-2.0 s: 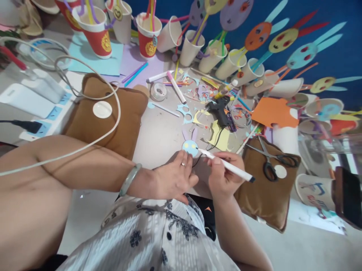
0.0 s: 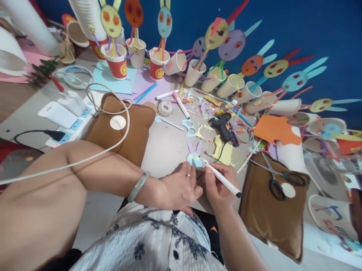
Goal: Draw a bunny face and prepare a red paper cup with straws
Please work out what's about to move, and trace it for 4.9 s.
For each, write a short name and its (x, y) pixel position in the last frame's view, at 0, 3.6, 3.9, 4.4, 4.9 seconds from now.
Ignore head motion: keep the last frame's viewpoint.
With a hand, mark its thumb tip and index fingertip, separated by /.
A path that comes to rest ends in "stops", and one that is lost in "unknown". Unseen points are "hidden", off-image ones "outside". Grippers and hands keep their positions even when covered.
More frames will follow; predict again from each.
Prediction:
white marker with black tip: (222, 178) (227, 181) (215, 176) (213, 175) (211, 174)
right hand: (206, 169)/(208, 164) (213, 174)/(211, 168) (203, 171)/(203, 167) stops

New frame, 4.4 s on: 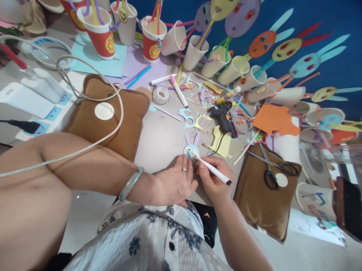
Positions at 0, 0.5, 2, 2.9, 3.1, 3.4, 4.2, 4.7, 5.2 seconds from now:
white marker with black tip: (211, 168) (209, 167) (208, 168) (208, 167) (209, 167) (210, 167) (219, 169) stops
right hand: (200, 164)/(200, 159) (200, 164)/(198, 160) (199, 164)/(198, 160) (199, 163)/(198, 160) (200, 164)/(198, 161) (200, 163)/(199, 160) (206, 163)/(207, 159) stops

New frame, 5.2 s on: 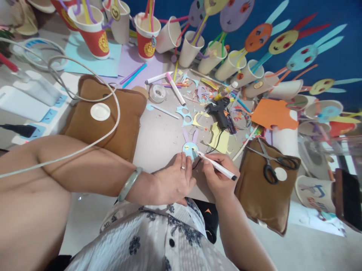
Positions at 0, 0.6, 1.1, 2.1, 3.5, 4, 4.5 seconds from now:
white marker with black tip: (216, 165) (218, 165) (229, 168) (211, 166) (221, 166) (219, 165) (218, 165)
right hand: (205, 159)/(205, 158) (207, 158)/(207, 157) (219, 160)/(219, 160) (199, 161)/(199, 158) (206, 160)/(206, 156) (207, 158)/(208, 158) (207, 157)/(207, 157)

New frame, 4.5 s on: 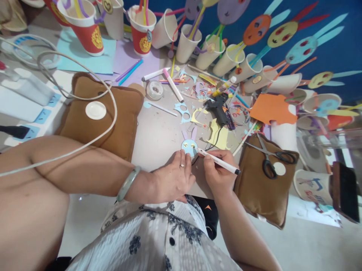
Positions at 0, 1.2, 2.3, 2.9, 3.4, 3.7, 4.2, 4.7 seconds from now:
white marker with black tip: (218, 161) (229, 163) (228, 164) (213, 162) (223, 168) (222, 165) (213, 162) (212, 161)
right hand: (206, 154)/(206, 154) (217, 155)/(217, 156) (213, 157)/(214, 156) (199, 156)/(200, 154) (207, 161)/(211, 161) (207, 158)/(211, 158) (198, 156)/(200, 154) (198, 156)/(199, 154)

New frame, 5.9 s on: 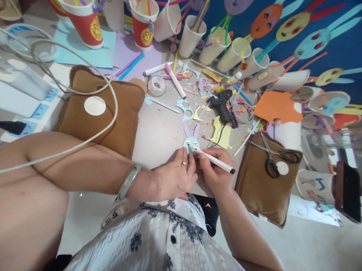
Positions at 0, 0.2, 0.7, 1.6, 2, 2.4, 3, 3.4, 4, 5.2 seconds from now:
white marker with black tip: (214, 160) (214, 160) (214, 160) (223, 159) (222, 158) (221, 158) (222, 158) (223, 159) (219, 160) (229, 160)
right hand: (200, 154)/(201, 152) (201, 154)/(201, 153) (200, 154)/(201, 152) (209, 151)/(211, 153) (208, 151)/(210, 152) (208, 151)/(210, 152) (208, 151)/(210, 152) (209, 151)/(210, 153) (205, 155)/(208, 152) (217, 153)/(220, 152)

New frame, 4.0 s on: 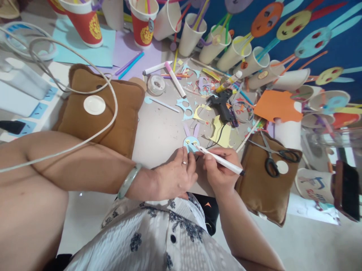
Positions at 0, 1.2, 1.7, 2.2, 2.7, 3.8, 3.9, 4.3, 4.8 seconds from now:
white marker with black tip: (219, 160) (229, 159) (236, 161) (232, 159) (228, 160) (220, 163) stops
right hand: (205, 154)/(208, 152) (217, 153)/(220, 151) (226, 153)/(226, 155) (223, 152)/(220, 149) (212, 154)/(214, 151) (205, 154)/(206, 153) stops

